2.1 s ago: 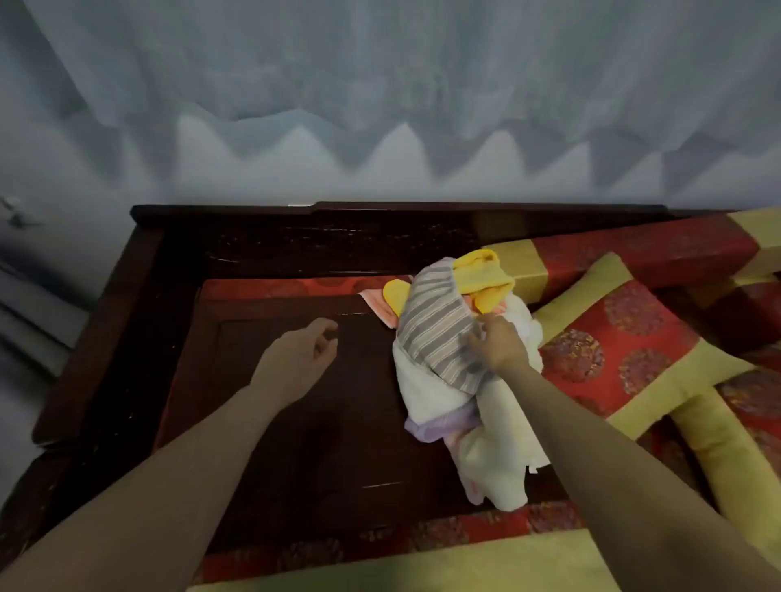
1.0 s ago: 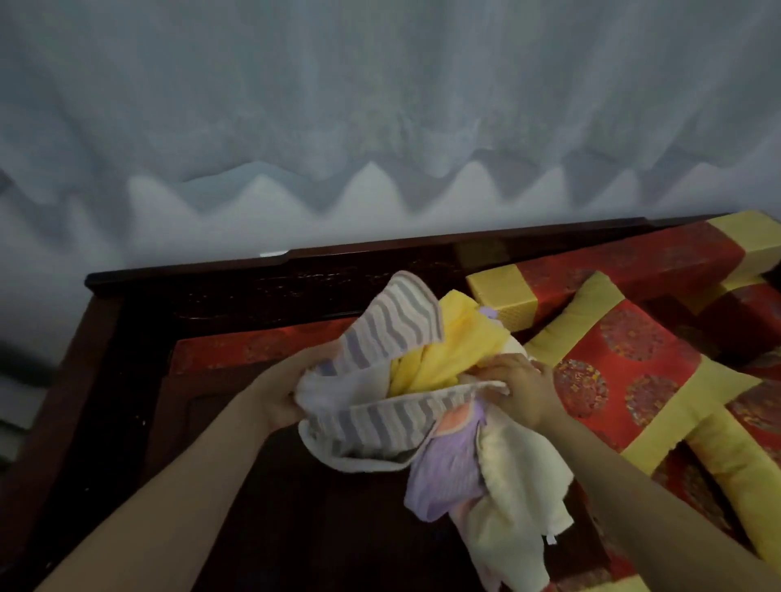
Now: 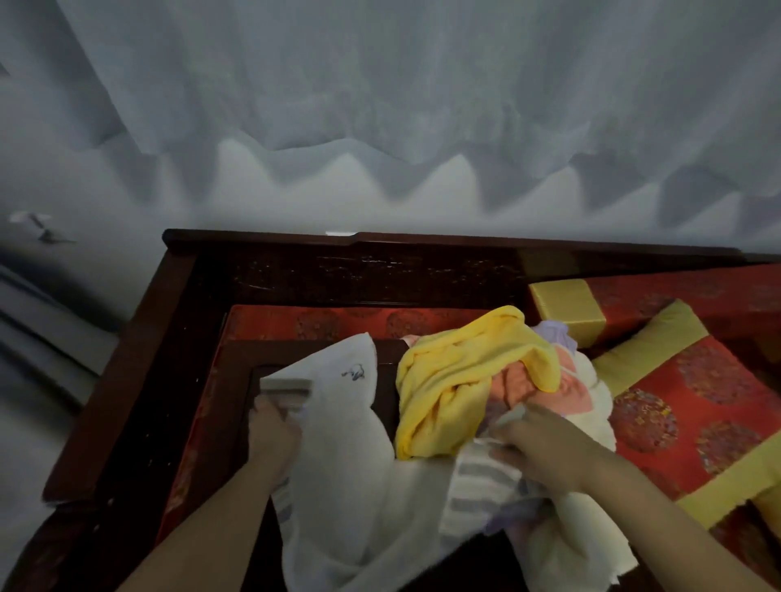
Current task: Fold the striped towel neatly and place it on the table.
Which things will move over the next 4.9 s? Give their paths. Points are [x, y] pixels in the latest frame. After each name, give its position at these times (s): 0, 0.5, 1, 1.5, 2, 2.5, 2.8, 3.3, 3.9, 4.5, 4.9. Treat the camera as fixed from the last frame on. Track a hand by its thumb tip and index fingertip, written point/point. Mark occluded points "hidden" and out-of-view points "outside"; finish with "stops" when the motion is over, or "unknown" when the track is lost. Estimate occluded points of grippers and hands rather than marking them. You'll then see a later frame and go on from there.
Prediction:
grey striped towel: [366, 500] [367, 485] [349, 524] [335, 530] [303, 505] [298, 480] [294, 491] [266, 381] [236, 293] [307, 417] [278, 357]
left hand: [290, 421]/[273, 410] [321, 401]/[325, 391] [331, 452]/[336, 443] [281, 466]/[287, 460] [223, 480]/[232, 476] [222, 464]/[226, 456] [213, 438]/[210, 445] [163, 348]/[172, 334] [37, 214]/[55, 202] [333, 358]/[314, 355] [280, 313]/[266, 291]
right hand: [488, 447]/[478, 446] [380, 412]/[374, 409] [343, 422]/[342, 432] [375, 461]/[387, 458] [340, 382]/[339, 377] [345, 374]/[346, 359] [350, 374]/[363, 368] [376, 305]/[383, 302] [381, 211]/[394, 206] [400, 306]/[401, 293] [377, 390]/[370, 397]

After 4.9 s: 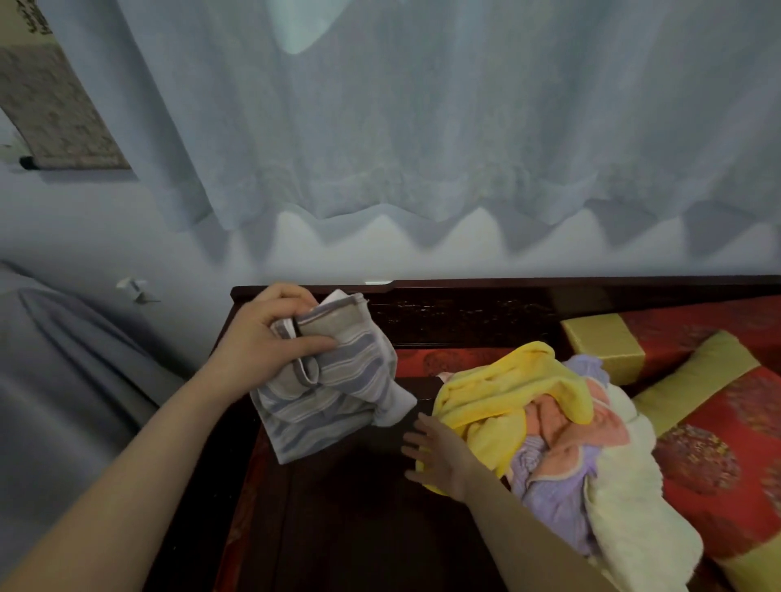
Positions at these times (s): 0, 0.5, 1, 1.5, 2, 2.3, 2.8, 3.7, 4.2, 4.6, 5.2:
grey striped towel: [336, 378] [315, 391] [326, 412] [333, 432] [338, 399] [337, 335] [353, 475] [357, 453] [354, 471] [339, 424] [329, 427]
left hand: [337, 345]/[327, 329] [282, 339]/[271, 327] [263, 366]/[255, 361] [355, 375]/[343, 366] [280, 357]/[282, 330] [220, 299]/[220, 287] [259, 521]/[277, 521] [292, 435]/[285, 422] [292, 459]/[294, 450] [285, 406]/[280, 413] [365, 375]/[356, 360]
right hand: [415, 418]/[409, 427] [415, 391]/[400, 390] [459, 411]/[455, 402] [363, 391]/[356, 342] [446, 305]/[455, 304] [474, 263]/[474, 254] [446, 506]/[451, 503] [427, 415]/[440, 409] [432, 426]/[436, 425] [419, 395]/[425, 394] [492, 391]/[489, 374]

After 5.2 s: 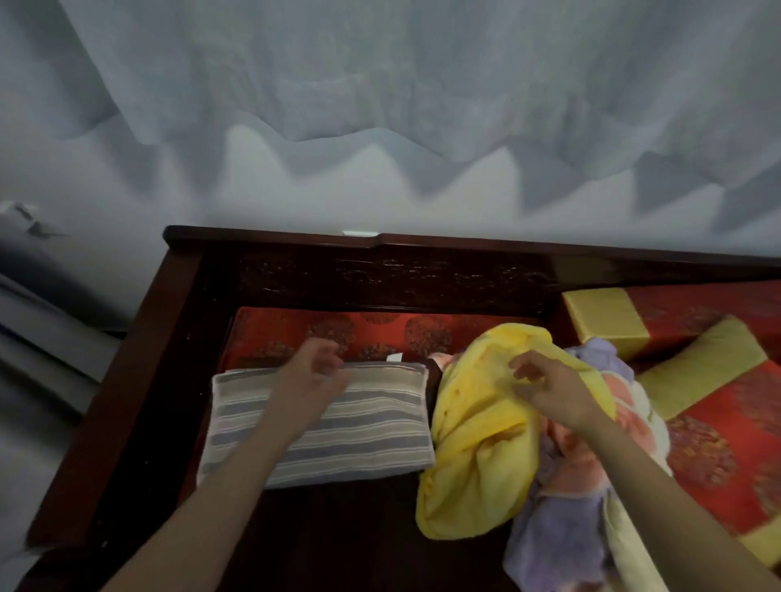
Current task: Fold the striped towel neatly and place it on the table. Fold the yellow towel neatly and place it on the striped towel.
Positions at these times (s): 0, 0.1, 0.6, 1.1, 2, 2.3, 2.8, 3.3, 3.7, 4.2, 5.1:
yellow towel: [488, 421] [517, 427] [666, 485] outside hidden hidden hidden hidden hidden hidden hidden
left hand: [354, 373]/[341, 350] [436, 407]/[420, 382] [483, 436]/[469, 428] [359, 436]/[352, 434] [436, 543]/[435, 524] [397, 561]/[388, 535] [486, 421]/[479, 441] [532, 493]/[523, 476] [540, 515]/[498, 466] [548, 440]/[587, 452] [506, 463]/[511, 481]
right hand: [511, 393]/[509, 371] [529, 424]/[518, 397] [605, 393]/[599, 391] [724, 378]/[704, 368] [653, 434]/[617, 412] [706, 389]/[703, 346] [603, 494]/[599, 475] [538, 491]/[523, 440] [582, 462]/[581, 450] [725, 348]/[780, 359] outside

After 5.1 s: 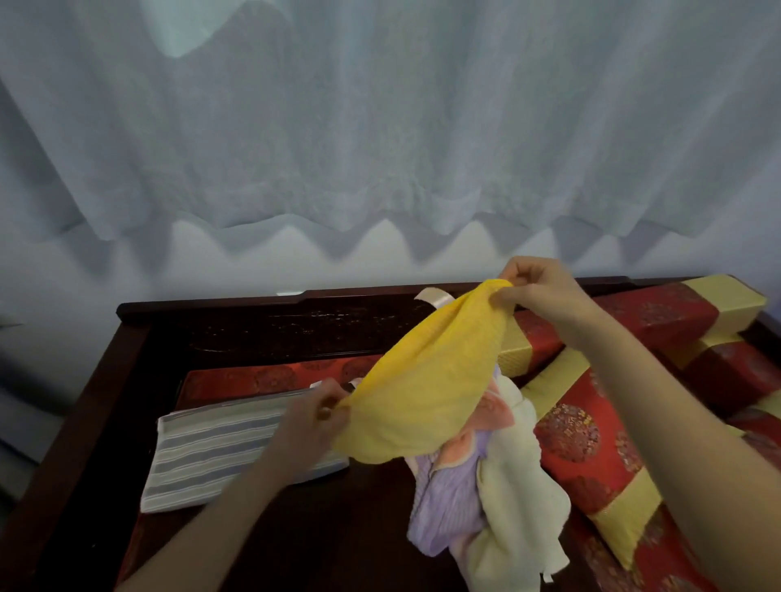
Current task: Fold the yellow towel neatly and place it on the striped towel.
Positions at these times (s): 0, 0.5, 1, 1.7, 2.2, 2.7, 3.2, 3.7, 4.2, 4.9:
yellow towel: [427, 378] [384, 379] [443, 329] [469, 326] [451, 366] [345, 305] [304, 506] [306, 491] [299, 491] [253, 442]
left hand: [350, 411]/[348, 416] [253, 313]/[250, 308] [339, 393]/[349, 401] [420, 393]/[398, 352] [363, 367]/[362, 387] [254, 275]/[247, 232] outside/[203, 576] [233, 465]/[234, 461] [241, 495]/[248, 460] [190, 426]/[179, 426]
right hand: [493, 303]/[500, 292] [483, 306]/[505, 294] [462, 254]/[479, 234] [475, 249]/[486, 226] [509, 256]/[524, 232] [459, 261]/[464, 255] [433, 496]/[431, 496] [390, 437]/[389, 432] [373, 464]/[377, 449] [325, 413]/[328, 397]

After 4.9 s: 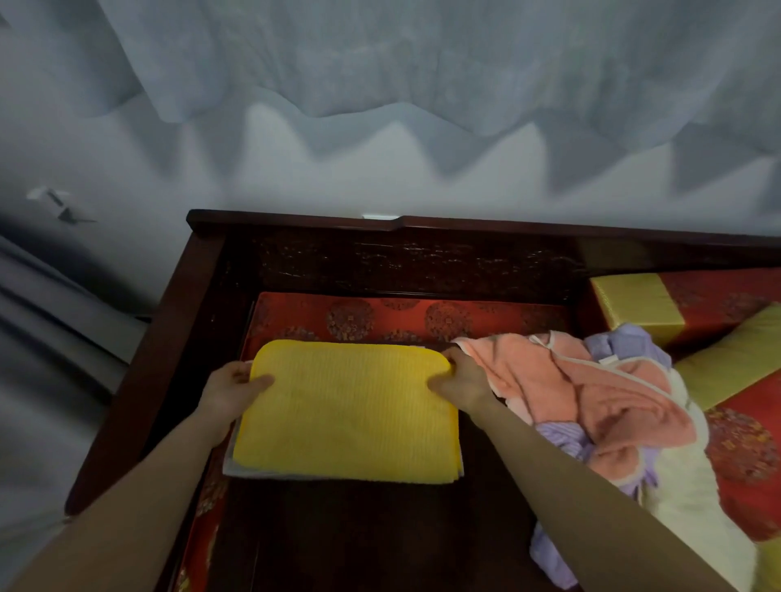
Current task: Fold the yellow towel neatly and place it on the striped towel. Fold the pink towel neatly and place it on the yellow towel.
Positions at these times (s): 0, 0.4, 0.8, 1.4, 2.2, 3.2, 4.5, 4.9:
pink towel with white trim: [586, 393] [586, 393] [578, 396] [590, 411] [482, 522] [492, 562] [413, 500] [417, 491]
left hand: [274, 376]/[260, 370] [311, 336]/[297, 320] [570, 371]/[567, 373] [597, 347]/[598, 347] [433, 518]/[419, 477] [488, 527]/[499, 515] [334, 500]/[313, 464] [317, 467]/[325, 466]
right hand: [432, 383]/[434, 362] [520, 373]/[521, 349] [638, 395]/[650, 395] [691, 501]/[660, 457] [667, 556]/[664, 564] [516, 501]/[498, 501] [465, 421]/[460, 400] [502, 410]/[508, 412]

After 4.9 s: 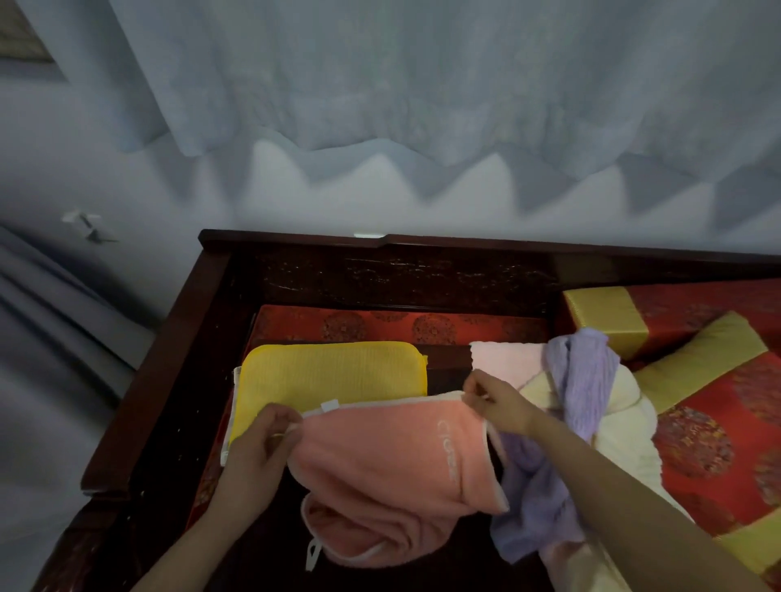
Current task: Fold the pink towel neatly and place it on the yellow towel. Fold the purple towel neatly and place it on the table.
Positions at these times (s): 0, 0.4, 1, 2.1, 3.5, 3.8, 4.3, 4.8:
pink towel with white trim: [390, 470] [371, 396] [364, 290] [364, 450] [329, 397] [329, 397] [308, 393] [308, 393]
purple towel: [555, 452] [555, 452] [555, 452] [555, 452] [555, 452] [555, 452] [555, 452] [659, 448]
left hand: [297, 432]/[303, 428] [289, 282]/[314, 269] [132, 231]/[154, 227] [283, 407]/[279, 405] [248, 358]/[242, 347] [252, 353]/[229, 333] [514, 373]/[507, 362] [576, 455]/[565, 454]
right hand: [466, 397]/[470, 398] [525, 390]/[526, 381] [594, 199]/[584, 202] [441, 402]/[440, 394] [402, 364]/[405, 339] [401, 357]/[409, 330] [592, 391]/[592, 376] [597, 409]/[606, 421]

